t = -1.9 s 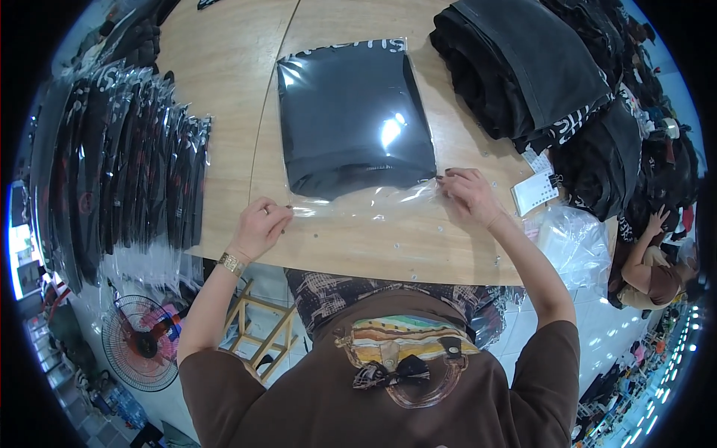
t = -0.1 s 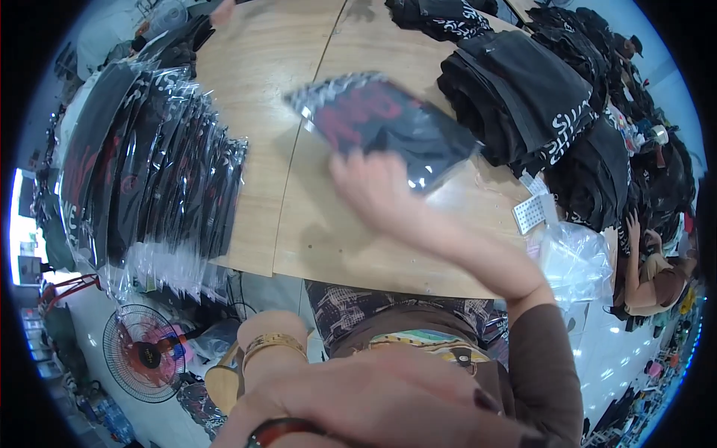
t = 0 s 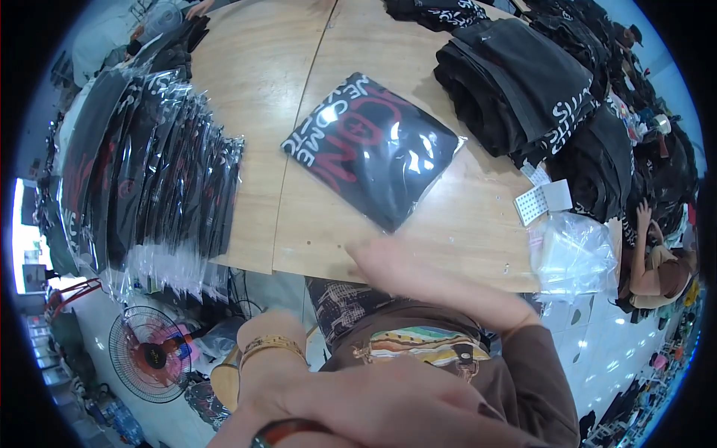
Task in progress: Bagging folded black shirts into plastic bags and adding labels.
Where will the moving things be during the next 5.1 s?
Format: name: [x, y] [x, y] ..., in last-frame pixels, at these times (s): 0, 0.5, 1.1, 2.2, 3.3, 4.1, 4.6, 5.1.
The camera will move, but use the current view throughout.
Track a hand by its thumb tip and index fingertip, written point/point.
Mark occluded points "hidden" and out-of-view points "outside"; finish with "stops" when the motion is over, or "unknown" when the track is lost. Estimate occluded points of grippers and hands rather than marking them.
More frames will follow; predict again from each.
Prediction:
black shirt packed in clear bag: [374, 150] [374, 150] [374, 150] [374, 150] [361, 154] [181, 413] hidden hidden
white sticker sheets with binder clip: [541, 202] [545, 202] [520, 219] [510, 217] stops
left hand: [211, 394]/[184, 351] [446, 166]/[450, 158] [496, 214]/[486, 222] [495, 235]/[495, 241] [330, 186]/[337, 191] [124, 418]/[113, 403] unknown
right hand: [356, 269]/[357, 255] [532, 216]/[543, 208] [500, 237]/[500, 230] [503, 241]/[505, 235] [399, 207]/[383, 192] [438, 124]/[429, 114] [397, 168]/[377, 159] unknown

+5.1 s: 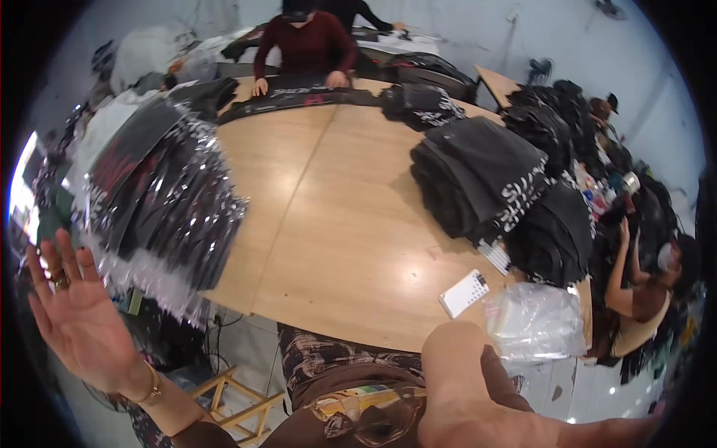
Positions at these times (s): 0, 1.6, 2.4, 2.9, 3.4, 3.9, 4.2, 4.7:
left hand: [35, 300]/[38, 251] outside/[193, 438] [115, 223]/[141, 190] [133, 316]/[122, 279] [422, 285]/[425, 283] [500, 342]/[499, 338] [459, 189]/[458, 189] [449, 151]/[444, 156]
right hand: outside/[592, 430] [493, 266]/[494, 240] [426, 288]/[430, 270] [441, 380]/[442, 382] [451, 391]/[437, 389] [555, 363]/[557, 365] [520, 225]/[518, 222] [488, 195]/[481, 197]

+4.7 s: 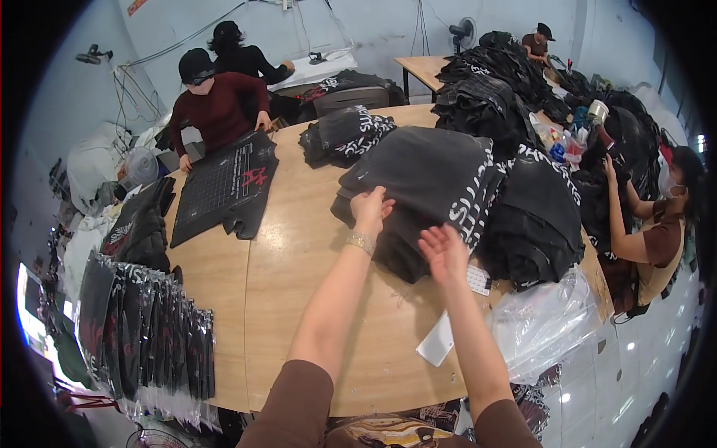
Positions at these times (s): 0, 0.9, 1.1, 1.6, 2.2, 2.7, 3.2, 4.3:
folded black printed shirt: [423, 179] [441, 211] [435, 220] [326, 321] [320, 310] [320, 301] [319, 305] [318, 341]
left hand: [382, 186]/[379, 194] [397, 174]/[383, 160] [384, 186]/[371, 176] [291, 344]/[278, 340] [300, 318]/[295, 315] [316, 328]/[306, 307] [303, 350]/[302, 329] [321, 358]/[311, 330]
right hand: [441, 222]/[435, 225] [438, 262]/[444, 255] [430, 276]/[436, 268] [381, 318]/[386, 310] [342, 317]/[343, 310] [332, 319]/[338, 303] [349, 346]/[343, 330] [577, 339]/[578, 340]

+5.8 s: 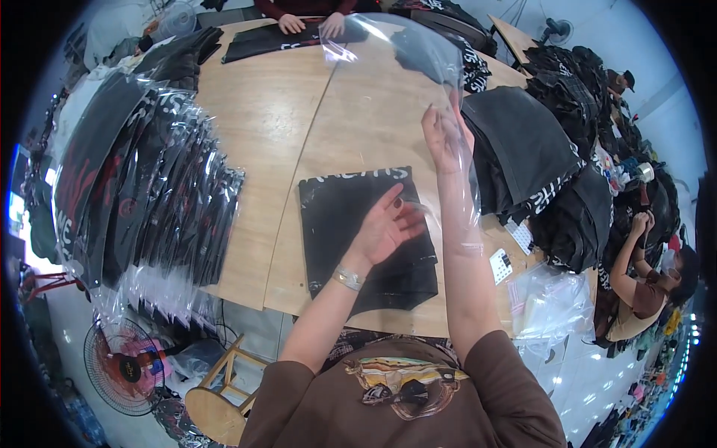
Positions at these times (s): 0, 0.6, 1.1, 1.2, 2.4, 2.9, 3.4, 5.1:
clear plastic bag: [412, 95] [375, 188] [388, 188] [390, 189] [373, 195] [365, 175] [358, 199] [373, 122]
left hand: [388, 200]/[400, 186] [355, 261]/[350, 253] [375, 241]/[361, 232] [365, 248]/[351, 243] [413, 248]/[411, 241] [365, 223]/[360, 195] [359, 237]/[362, 219] [333, 159]/[326, 131]
right hand: [460, 112]/[462, 97] [415, 245]/[412, 246] [427, 230]/[432, 246] [432, 229]/[437, 248] [423, 235]/[444, 239] [386, 236]/[396, 213] [407, 239]/[419, 213] [422, 178]/[426, 180]

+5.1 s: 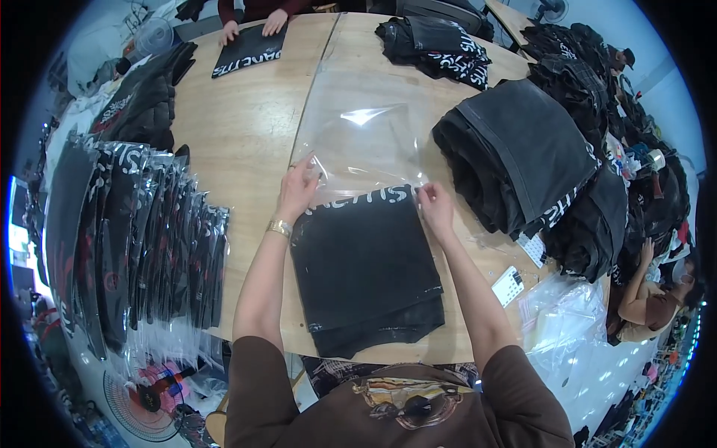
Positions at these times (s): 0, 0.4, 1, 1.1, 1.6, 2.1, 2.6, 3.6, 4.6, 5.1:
folded black printed shirt: [366, 269] [366, 269] [366, 269] [365, 272] [363, 271] [368, 267] [368, 270] [377, 297] [378, 302] [375, 275]
clear plastic bag: [364, 134] [374, 138] [343, 135] [344, 136] [341, 143] [339, 146] [363, 164] [373, 223] [376, 239] [368, 221]
left hand: [324, 180]/[313, 150] [323, 191]/[318, 159] [294, 203]/[305, 174] [293, 207]/[305, 177] [289, 217]/[278, 194] [296, 211]/[287, 210] [295, 221]/[290, 230] [308, 249]/[301, 260] [300, 281]/[298, 274] [299, 266]/[289, 251]
right hand: [425, 192]/[429, 194] [434, 212]/[435, 210] [320, 217]/[320, 209] [320, 218]/[321, 210] [373, 196]/[388, 176] [404, 195]/[409, 193] [408, 205]/[415, 212] [446, 254]/[446, 254] [448, 270]/[448, 272] [446, 252]/[445, 254]

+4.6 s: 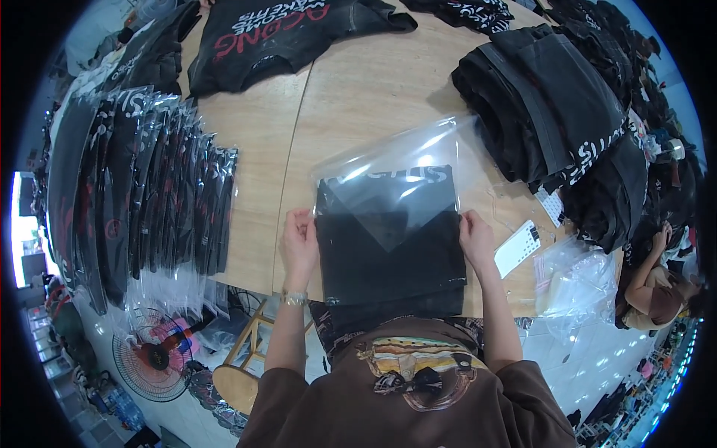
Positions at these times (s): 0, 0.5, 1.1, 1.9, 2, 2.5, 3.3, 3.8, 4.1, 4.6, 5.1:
folded black printed shirt: [390, 246] [387, 218] [394, 243] [376, 155] [370, 136] [382, 155] [391, 167] [399, 162] [383, 101] [400, 177] [400, 177]
clear plastic bag: [390, 179] [382, 160] [388, 178] [374, 134] [372, 136] [385, 165] [397, 182] [404, 191] [385, 85] [404, 191] [403, 192]
left hand: [310, 222]/[308, 214] [309, 206]/[299, 191] [317, 243]/[319, 240] [307, 211]/[310, 213] [305, 217]/[309, 219] [327, 249]/[327, 248] [302, 157]/[282, 152] [281, 181]/[292, 182] [218, 36]/[237, 34] [340, 249]/[325, 232] [393, 263]/[389, 258]
right hand: [464, 217]/[463, 220] [462, 198]/[461, 201] [467, 232]/[466, 234] [459, 183]/[453, 190] [456, 184]/[448, 192] [471, 220]/[469, 223] [491, 228]/[490, 229] [500, 137]/[494, 149] [527, 20]/[521, 33] [486, 229]/[492, 213] [443, 285]/[442, 280]

